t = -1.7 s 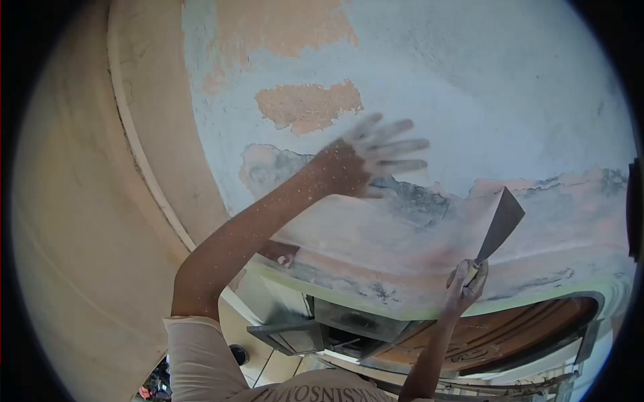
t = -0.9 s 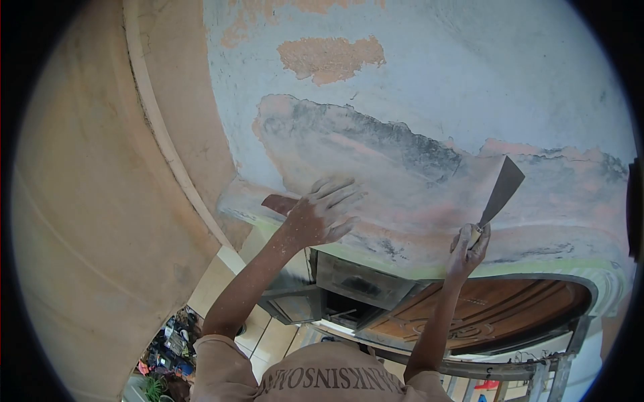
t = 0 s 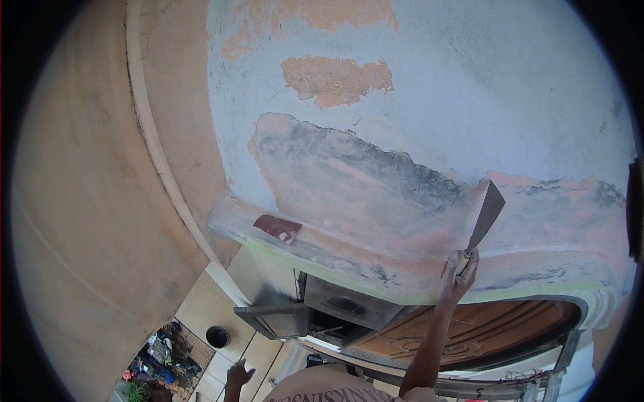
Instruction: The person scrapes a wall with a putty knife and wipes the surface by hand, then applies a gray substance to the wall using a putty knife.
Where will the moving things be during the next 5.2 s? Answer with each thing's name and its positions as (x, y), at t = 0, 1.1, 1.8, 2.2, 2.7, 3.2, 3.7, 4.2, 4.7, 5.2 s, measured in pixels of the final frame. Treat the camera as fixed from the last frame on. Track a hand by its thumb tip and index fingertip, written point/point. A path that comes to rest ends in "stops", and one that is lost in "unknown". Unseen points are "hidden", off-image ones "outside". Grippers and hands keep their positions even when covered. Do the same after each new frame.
left hand: (254, 370)/(243, 360) (340, 195)/(345, 184) (378, 154)/(372, 108) (378, 155)/(374, 112) (376, 156)/(375, 115) (373, 154)/(373, 116) (374, 154)/(364, 109) (374, 151)/(357, 107) stops

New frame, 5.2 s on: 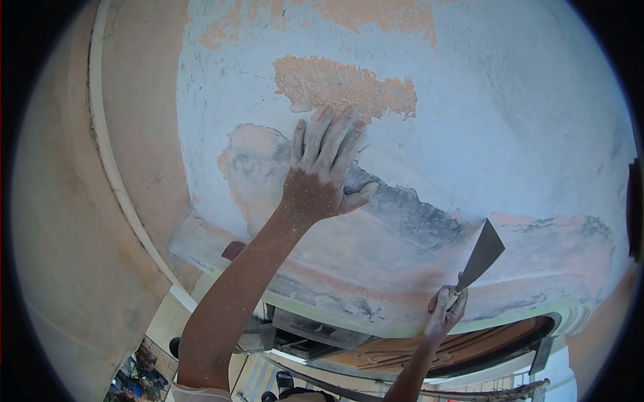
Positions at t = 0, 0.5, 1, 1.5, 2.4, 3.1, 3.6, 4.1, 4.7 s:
putty knife with cream handle: (473, 268) (473, 268) (474, 268) (474, 267) (474, 269) (470, 256) (413, 226) (401, 212) (389, 191)
left hand: (376, 183)/(359, 126) (375, 181)/(360, 128) (372, 179)/(359, 138) (362, 178)/(351, 136) (358, 173)/(344, 157) (345, 165)/(343, 147) (366, 221)/(359, 173) (365, 206)/(349, 179) (345, 183)/(326, 157)
right hand: (445, 289)/(460, 275) (445, 289)/(460, 274) (445, 289)/(460, 274) (446, 289)/(459, 275) (446, 289)/(460, 278) (449, 297)/(468, 276) (448, 271)/(466, 251) (445, 242)/(468, 208) (345, 196)/(346, 175)

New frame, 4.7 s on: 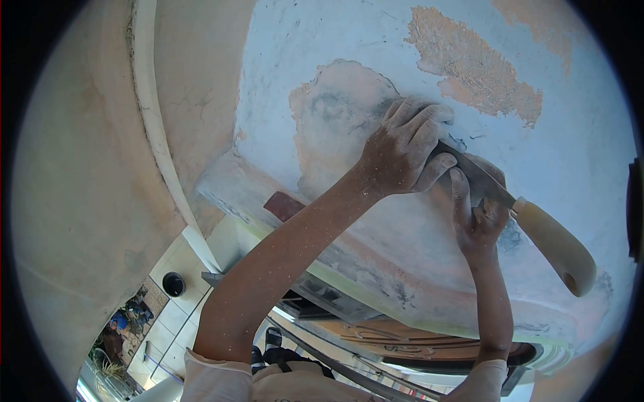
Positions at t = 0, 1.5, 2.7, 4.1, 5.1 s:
putty knife with cream handle: (500, 194) (538, 156) (556, 213) (422, 46) (371, 5)
left hand: (455, 167)/(443, 132) (446, 152)/(458, 105) (388, 147)/(371, 83) (299, 124)/(285, 82) (297, 122)/(286, 82)
right hand: (451, 181)/(464, 161) (508, 159)/(558, 137) (535, 210)/(570, 198) (388, 81)/(412, 20) (350, 53)/outside

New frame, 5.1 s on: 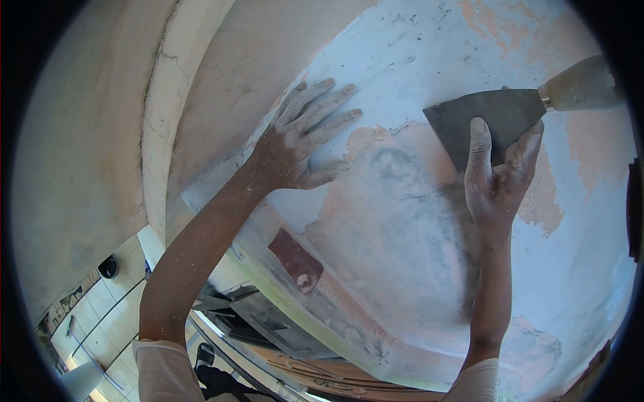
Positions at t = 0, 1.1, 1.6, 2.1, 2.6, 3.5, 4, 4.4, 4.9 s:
putty knife with cream handle: (517, 110) (496, 116) (493, 114) (507, 79) (458, 94) (475, 137) (461, 144) (474, 150) (475, 150)
right hand: (466, 132)/(504, 90) (459, 133)/(491, 104) (459, 137)/(493, 101) (476, 106)/(505, 64) (442, 123)/(469, 75) (417, 154)/(455, 126) (420, 161)/(456, 133) (425, 159)/(466, 133) (436, 156)/(483, 135)

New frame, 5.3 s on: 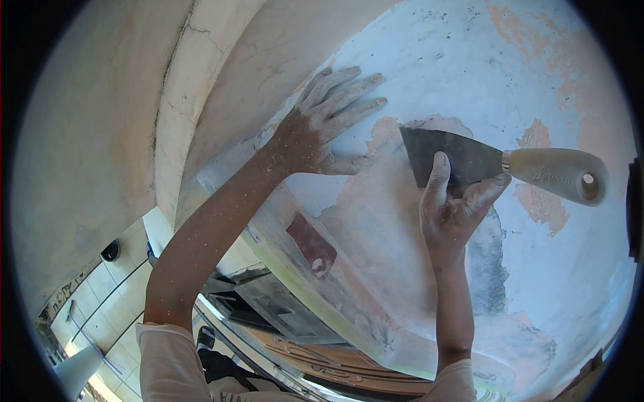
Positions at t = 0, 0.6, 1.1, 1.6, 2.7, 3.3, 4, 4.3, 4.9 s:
putty knife with cream handle: (483, 161) (469, 171) (488, 172) (487, 171) (458, 156) (466, 150) (474, 147) (468, 150) (460, 151)
right hand: (456, 156)/(504, 144) (423, 165)/(485, 147) (430, 165)/(495, 154) (442, 161)/(498, 150) (434, 153)/(501, 141) (428, 150)/(491, 131) (425, 150)/(490, 129) (424, 149)/(496, 134) (421, 153)/(485, 131)

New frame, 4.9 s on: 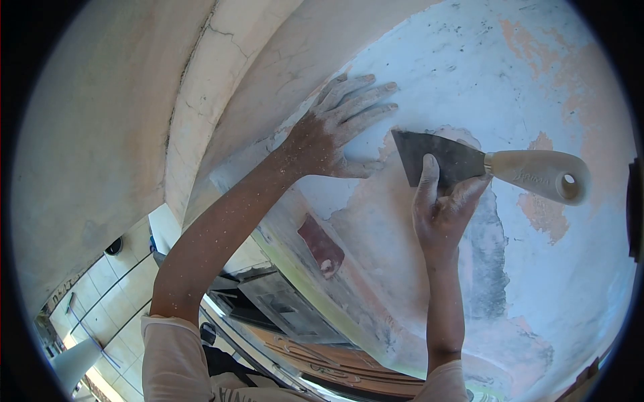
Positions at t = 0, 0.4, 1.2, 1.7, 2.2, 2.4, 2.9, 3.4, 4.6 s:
putty knife with cream handle: (469, 162) (462, 149) (468, 153) (466, 152) (488, 148) (480, 146) (474, 148) (501, 158) (483, 165)
right hand: (432, 162)/(493, 143) (425, 157)/(481, 129) (432, 156)/(481, 132) (439, 152)/(502, 134) (434, 152)/(491, 128) (432, 154)/(495, 134) (434, 152)/(502, 131) (452, 158)/(507, 137) (441, 167)/(489, 148)

